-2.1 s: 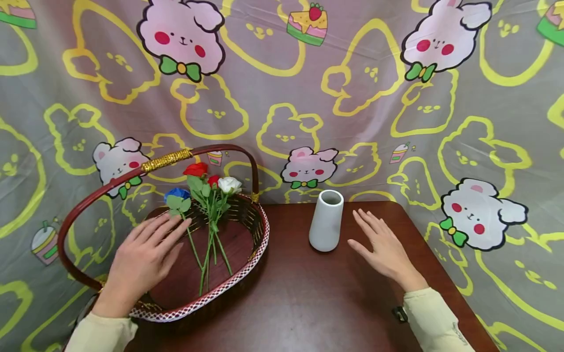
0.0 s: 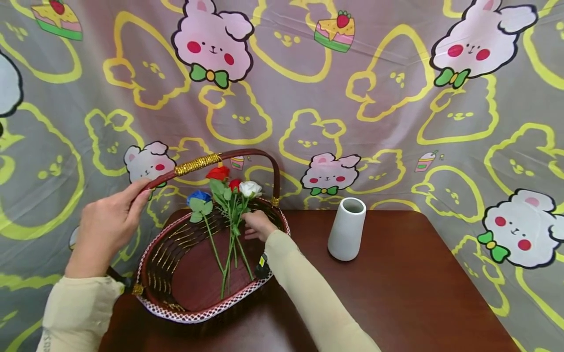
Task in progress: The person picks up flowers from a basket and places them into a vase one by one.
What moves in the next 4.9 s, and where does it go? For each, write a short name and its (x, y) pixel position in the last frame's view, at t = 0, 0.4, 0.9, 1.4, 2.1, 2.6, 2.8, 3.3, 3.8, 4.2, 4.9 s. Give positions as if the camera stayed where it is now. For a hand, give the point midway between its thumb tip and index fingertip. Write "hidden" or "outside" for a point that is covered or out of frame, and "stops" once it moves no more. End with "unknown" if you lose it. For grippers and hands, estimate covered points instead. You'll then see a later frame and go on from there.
white rose: (234, 221) (234, 221) (234, 222) (236, 220) (238, 216) (236, 215) (235, 216) (233, 219) (235, 228) (250, 227) (282, 214)
right hand: (244, 216) (240, 222) (237, 226) (238, 222) (239, 214) (236, 214) (235, 215) (230, 220) (232, 231) (245, 232) (278, 220)

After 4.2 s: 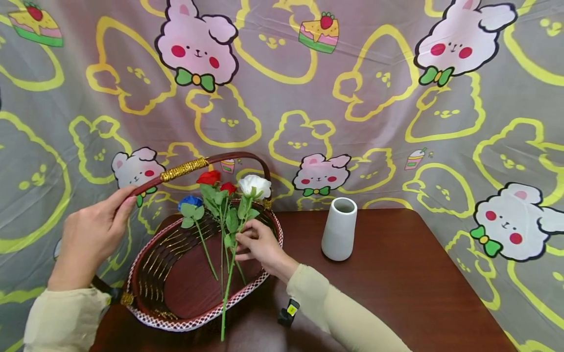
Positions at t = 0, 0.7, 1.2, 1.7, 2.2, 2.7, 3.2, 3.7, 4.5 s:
white rose: (239, 231) (270, 217) (294, 201) (329, 182) (358, 174) (362, 178) (389, 164) (406, 156) (416, 156)
right hand: (236, 236) (268, 222) (291, 207) (322, 189) (350, 181) (356, 183) (378, 168) (395, 159) (405, 158)

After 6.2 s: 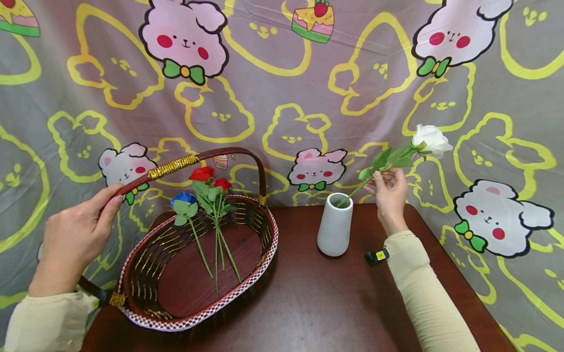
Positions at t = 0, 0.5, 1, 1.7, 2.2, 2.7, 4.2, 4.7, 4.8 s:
white rose: (388, 167) (381, 169) (373, 169) (364, 170) (354, 169) (351, 170) (340, 170) stops
right hand: (378, 170) (371, 172) (364, 176) (357, 179) (352, 180) (350, 182) (341, 185) stops

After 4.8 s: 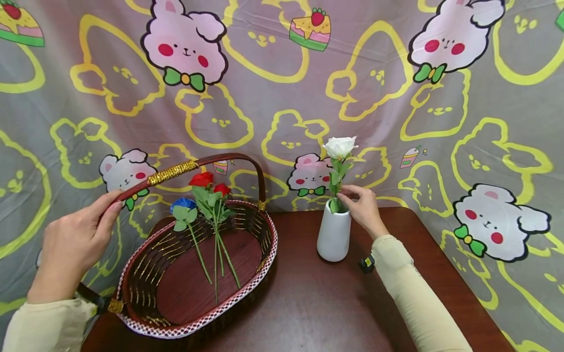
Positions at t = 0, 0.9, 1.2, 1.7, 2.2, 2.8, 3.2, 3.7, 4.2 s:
right hand: (338, 191) (339, 193) (339, 194) (350, 187) (340, 188) (261, 209) (228, 217) (215, 223) (210, 229)

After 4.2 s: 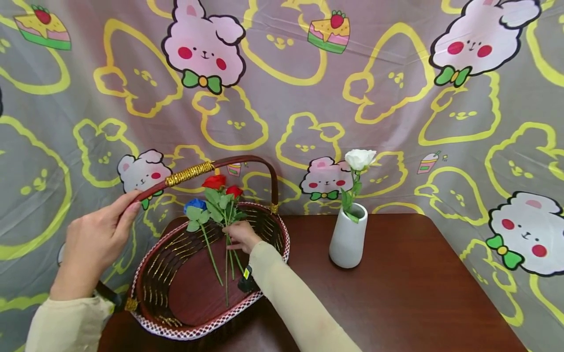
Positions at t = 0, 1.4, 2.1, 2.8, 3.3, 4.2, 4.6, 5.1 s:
small red rose with thin stem: (227, 232) (232, 228) (235, 222) (242, 226) (251, 236) (295, 218) (321, 204) (361, 187)
right hand: (222, 231) (230, 226) (232, 222) (237, 229) (244, 241) (288, 228) (315, 213) (353, 197)

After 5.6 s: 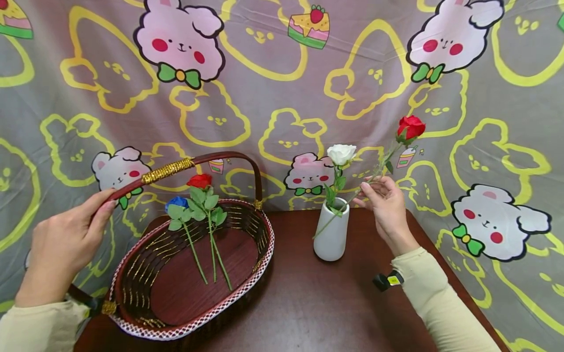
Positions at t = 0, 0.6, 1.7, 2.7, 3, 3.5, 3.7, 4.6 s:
small red rose with thin stem: (373, 177) (406, 161) (403, 164) (381, 176) (375, 179) (369, 183) (369, 183) (358, 187)
right hand: (364, 183) (394, 165) (387, 170) (367, 184) (363, 187) (358, 191) (357, 191) (350, 195)

